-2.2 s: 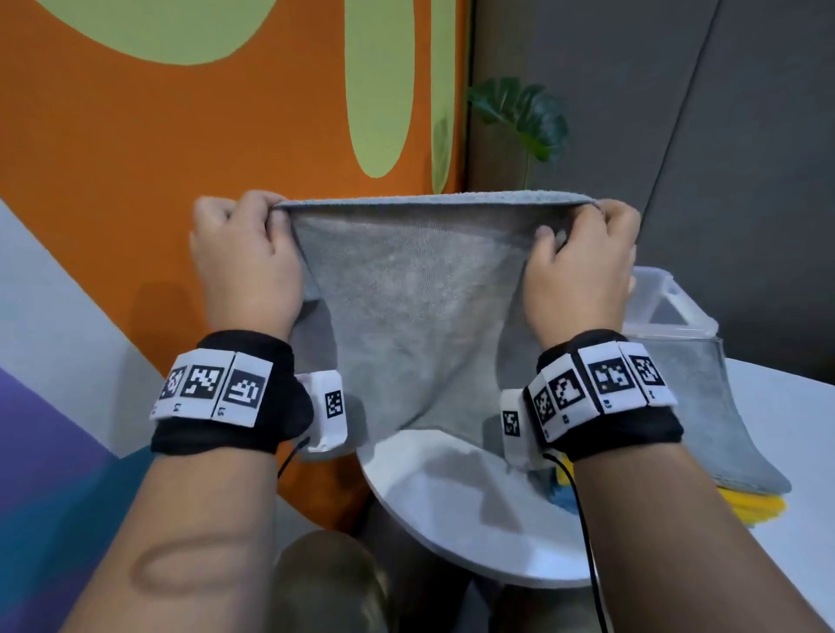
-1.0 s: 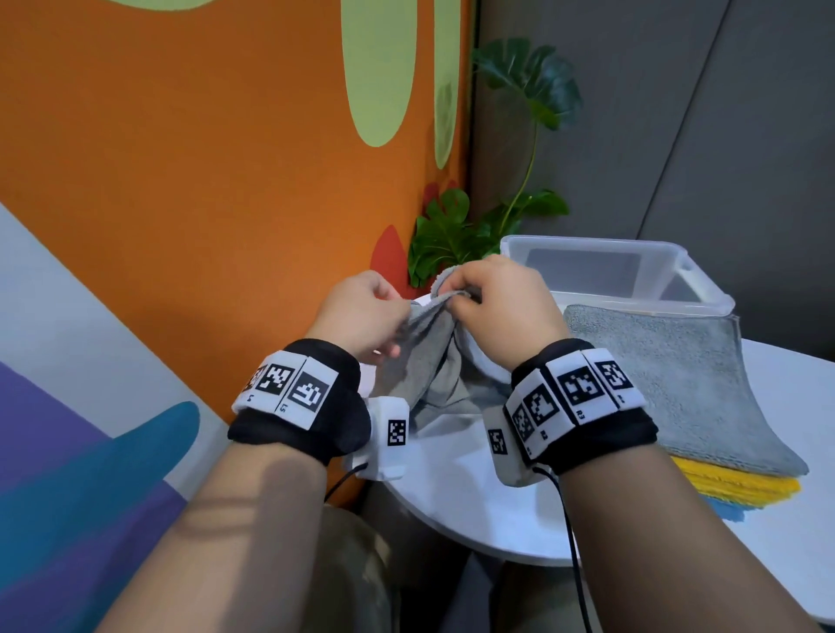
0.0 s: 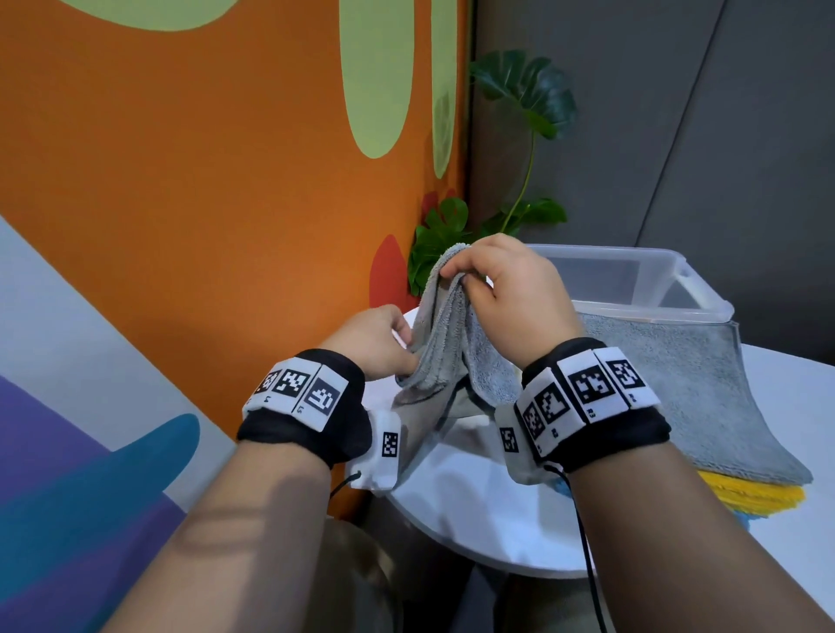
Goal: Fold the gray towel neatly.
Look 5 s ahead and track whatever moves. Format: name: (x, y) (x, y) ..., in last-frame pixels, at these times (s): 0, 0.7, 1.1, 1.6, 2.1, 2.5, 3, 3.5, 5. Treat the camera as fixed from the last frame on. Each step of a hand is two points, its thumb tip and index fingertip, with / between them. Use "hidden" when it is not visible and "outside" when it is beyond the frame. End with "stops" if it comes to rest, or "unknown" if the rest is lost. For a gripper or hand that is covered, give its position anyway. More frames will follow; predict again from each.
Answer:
gray towel: (447, 346) (429, 349) (439, 321) (433, 317) (427, 343) (444, 362) (438, 364) (426, 347) (409, 292)
left hand: (411, 362)/(413, 347) (375, 262)/(358, 270) (338, 207)/(333, 212) (362, 216)/(348, 202) (358, 224)/(349, 219) (442, 266)/(437, 244) (432, 262)/(427, 259) (409, 223)/(404, 218) (194, 217)/(183, 211)
right hand: (471, 270)/(442, 272) (514, 260)/(490, 254) (543, 222)/(524, 207) (536, 183)/(545, 167) (485, 233)/(496, 233) (446, 252)/(456, 248) (445, 268)/(431, 245) (439, 286)/(446, 277) (586, 225)/(581, 223)

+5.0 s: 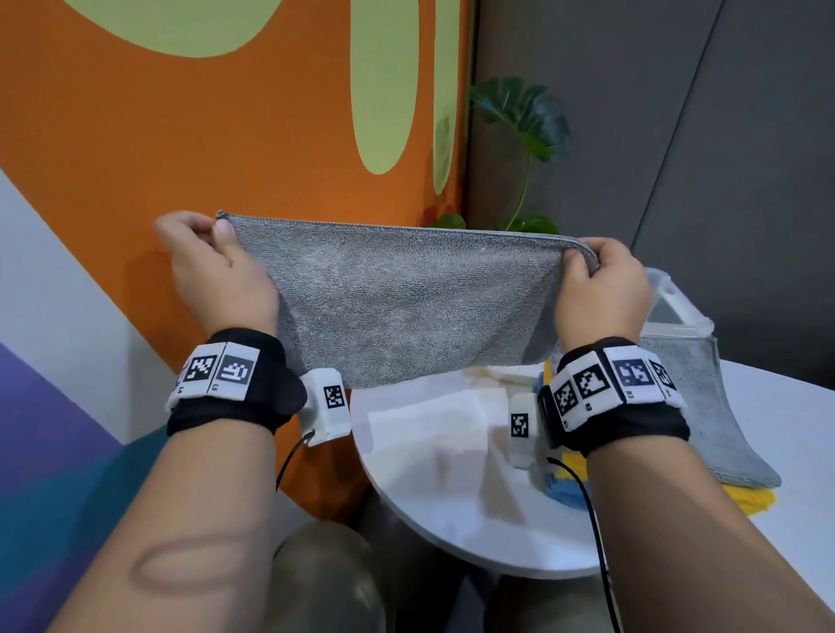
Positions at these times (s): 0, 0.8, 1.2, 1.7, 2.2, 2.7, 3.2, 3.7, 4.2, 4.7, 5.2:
gray towel: (411, 300) (424, 323) (433, 357) (454, 372) (441, 365) (447, 352) (457, 334) (489, 342) (570, 338) (611, 378) (635, 383)
left hand: (214, 225)/(204, 220) (243, 274)/(280, 258) (338, 292)/(362, 280) (449, 301)/(437, 276) (414, 296)/(435, 266) (408, 361)/(406, 346) (412, 284)/(400, 271) (412, 278)/(399, 270) (495, 260)/(511, 249) (564, 365)/(551, 372) (591, 387)/(574, 360)
right hand: (575, 243)/(571, 241) (579, 245)/(587, 248) (524, 275)/(519, 295) (455, 290)/(459, 296) (437, 311)/(433, 284) (480, 302)/(455, 274) (518, 312)/(512, 267) (548, 327)/(580, 293) (661, 294)/(685, 279) (669, 378)/(693, 398) (722, 402)/(736, 402)

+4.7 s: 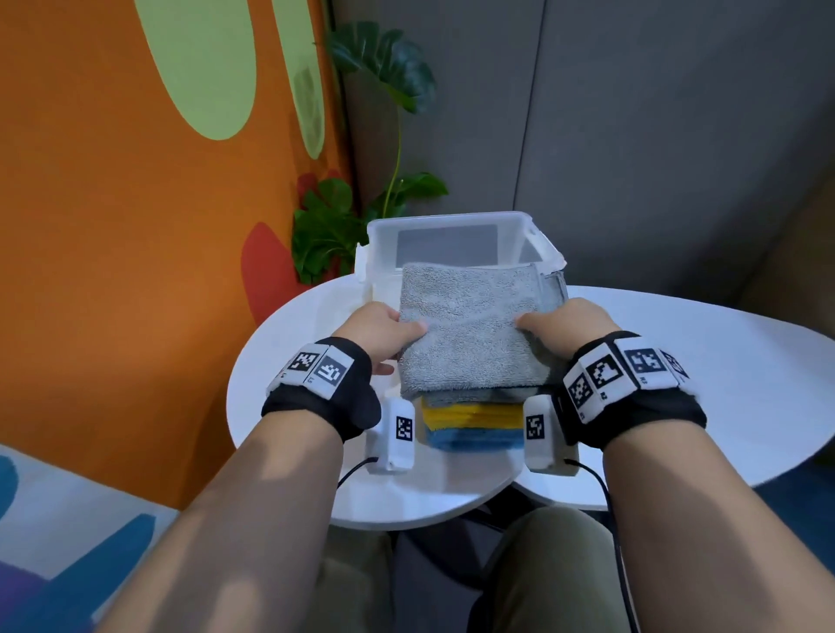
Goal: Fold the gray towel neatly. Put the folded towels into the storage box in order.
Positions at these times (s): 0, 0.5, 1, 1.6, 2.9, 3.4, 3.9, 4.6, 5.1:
gray towel: (472, 324) (494, 325) (479, 328) (360, 319) (269, 305) stops
stack of gray, yellow and blue towels: (475, 410) (475, 410) (474, 413) (363, 413) (291, 384) stops
clear plastic storage box: (459, 248) (459, 248) (459, 248) (459, 248) (441, 261) (459, 291) (471, 307) (472, 339) (455, 287)
left hand: (426, 319)/(417, 329) (452, 336)/(438, 312) (431, 333)/(407, 305) (388, 341)/(383, 313) (321, 346)/(315, 320) stops
right hand: (520, 315)/(543, 329) (566, 328)/(580, 325) (533, 332)/(553, 339) (409, 340)/(408, 358) (445, 288)/(432, 273) (465, 301)/(456, 299) (483, 298)/(481, 298) (475, 338)/(471, 332) (456, 298)/(458, 296)

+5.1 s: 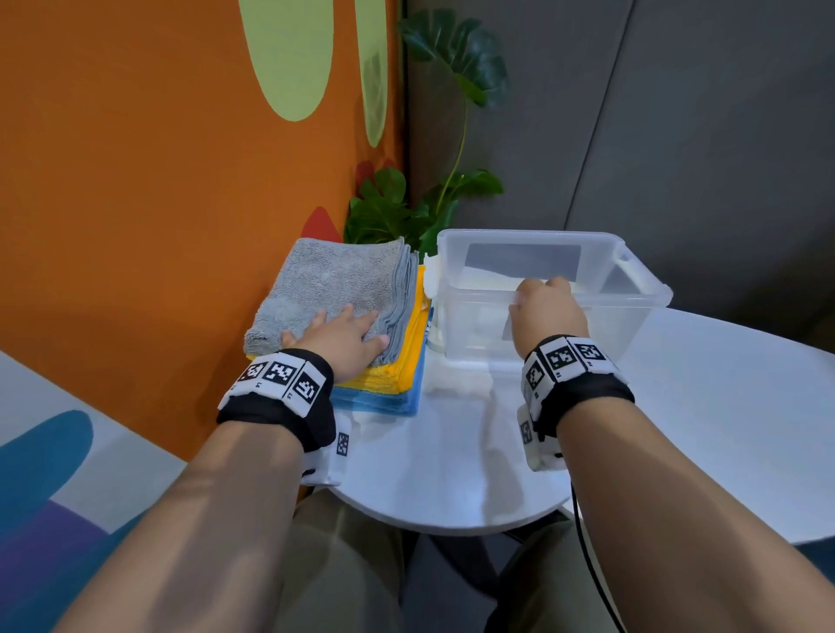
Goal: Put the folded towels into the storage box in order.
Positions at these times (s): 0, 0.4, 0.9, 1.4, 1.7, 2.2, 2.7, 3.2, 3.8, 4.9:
gray towel: (334, 290) (334, 290) (334, 290) (334, 290) (334, 290) (343, 291) (340, 290) (344, 248) (379, 221) (398, 256)
clear plastic storage box: (545, 295) (562, 301) (571, 396) (552, 379) (532, 345) stops
left hand: (385, 336)/(375, 308) (386, 337)/(376, 308) (383, 342)/(372, 312) (382, 337)/(371, 308) (379, 319)/(369, 312) (278, 310)/(256, 318) (275, 305)/(255, 314) (312, 180)/(319, 173) (346, 149)/(372, 137) (356, 161)/(374, 152)
right hand: (524, 304)/(525, 302) (542, 281)/(539, 278) (529, 341)/(517, 333) (525, 372)/(524, 380) (451, 361)/(481, 354) (422, 306)/(444, 313) (419, 306)/(443, 316) (434, 230)/(440, 180) (462, 184)/(455, 182) (458, 191)/(485, 163)

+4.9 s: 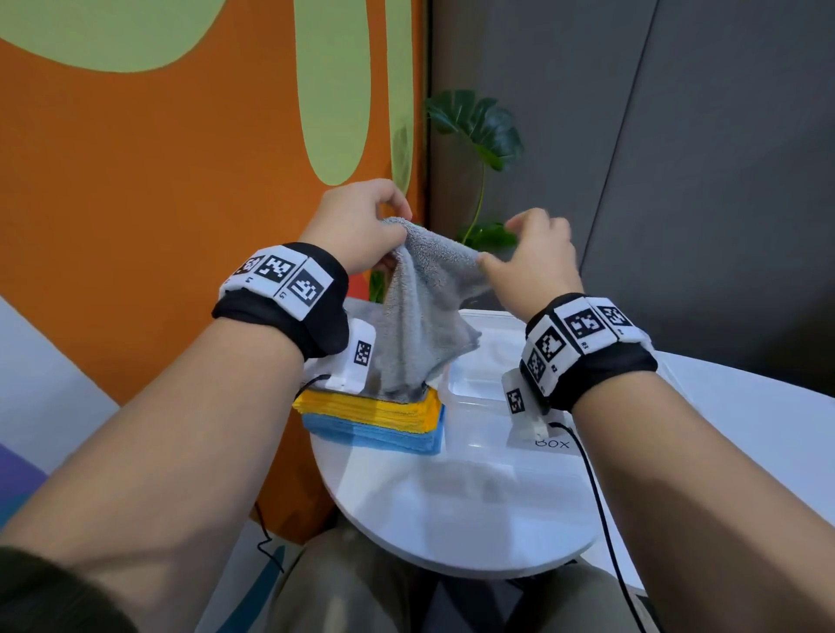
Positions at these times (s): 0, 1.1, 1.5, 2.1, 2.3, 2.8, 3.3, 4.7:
gray towel: (428, 307) (431, 310) (428, 309) (421, 300) (423, 304) (444, 310) (412, 281) (426, 269)
left hand: (395, 228)/(411, 220) (469, 253)/(443, 276) (428, 234)/(426, 263) (407, 216)/(398, 248) (412, 222)/(419, 251) (417, 257)/(428, 211) (419, 208)/(401, 194) (404, 171)/(406, 176)
right hand: (481, 252)/(505, 228) (457, 227)/(461, 243) (442, 241)/(441, 235) (445, 239)/(440, 232) (431, 234)/(428, 229) (449, 256)/(431, 230) (444, 267)/(453, 268) (471, 229)/(488, 243)

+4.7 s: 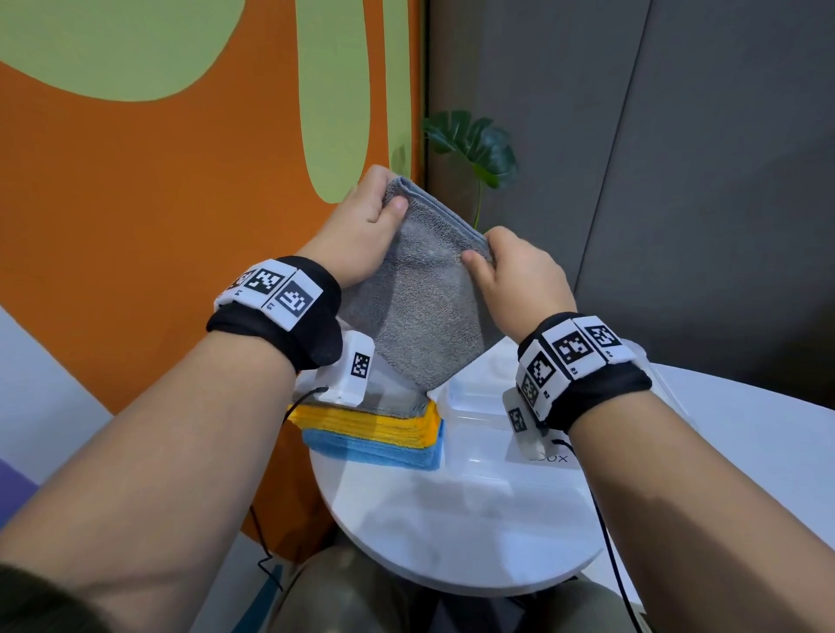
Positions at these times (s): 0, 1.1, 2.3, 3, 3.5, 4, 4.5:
gray towel: (424, 287) (537, 367) (557, 418) (543, 431) (539, 418) stops
clear plastic storage box: (528, 398) (553, 417) (585, 455) (581, 446) (578, 429) (584, 418) (577, 417)
left hand: (403, 193)/(404, 197) (454, 360)/(431, 359) (460, 380)/(447, 380) (459, 392)/(443, 378) (456, 393)/(447, 382) (464, 390)/(456, 376) (449, 384)/(445, 370)
right hand: (468, 247)/(484, 261) (567, 314)/(549, 316) (564, 354)/(557, 350) (578, 386)/(572, 385) (597, 378)/(583, 388) (589, 395)/(590, 385) (592, 416)/(573, 398)

